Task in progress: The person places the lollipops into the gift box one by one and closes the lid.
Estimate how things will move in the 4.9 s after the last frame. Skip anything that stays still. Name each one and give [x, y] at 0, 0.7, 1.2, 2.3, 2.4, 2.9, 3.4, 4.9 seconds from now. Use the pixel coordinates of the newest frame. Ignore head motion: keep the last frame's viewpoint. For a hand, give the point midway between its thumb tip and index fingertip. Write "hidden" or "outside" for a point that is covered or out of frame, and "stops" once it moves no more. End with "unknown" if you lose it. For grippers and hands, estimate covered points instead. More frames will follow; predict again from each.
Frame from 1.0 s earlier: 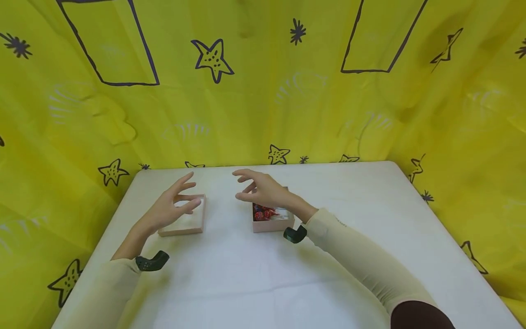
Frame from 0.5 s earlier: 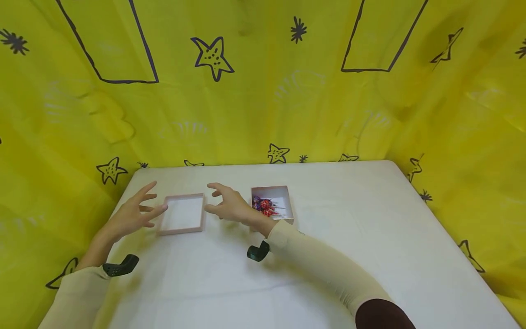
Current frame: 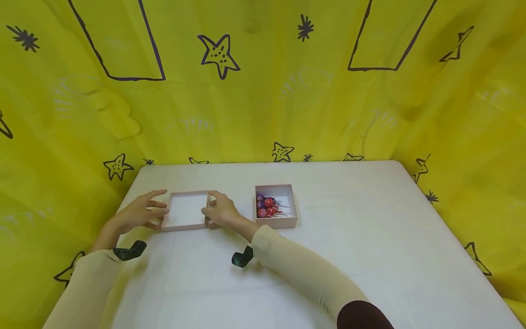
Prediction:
pink square box lid: [186, 210] [186, 211] [186, 211] [197, 174] [199, 170] [204, 169] [207, 170] [277, 188]
left hand: [170, 203] [172, 208] [171, 210] [179, 169] [181, 167] [186, 171] [191, 169] [261, 198]
right hand: [207, 201] [209, 205] [209, 207] [219, 171] [219, 169] [228, 168] [232, 163] [302, 192]

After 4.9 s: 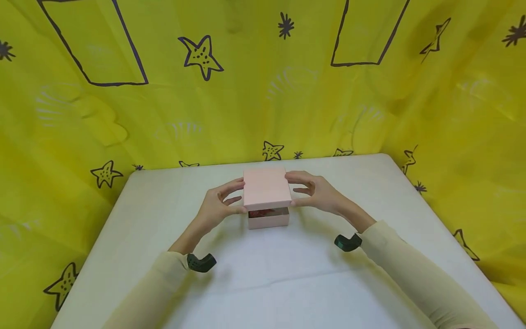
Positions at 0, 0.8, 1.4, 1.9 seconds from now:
pink square box lid: [266, 187] [267, 199] stops
left hand: [250, 197] [252, 209] [252, 213] [252, 213]
right hand: [291, 190] [290, 202] stops

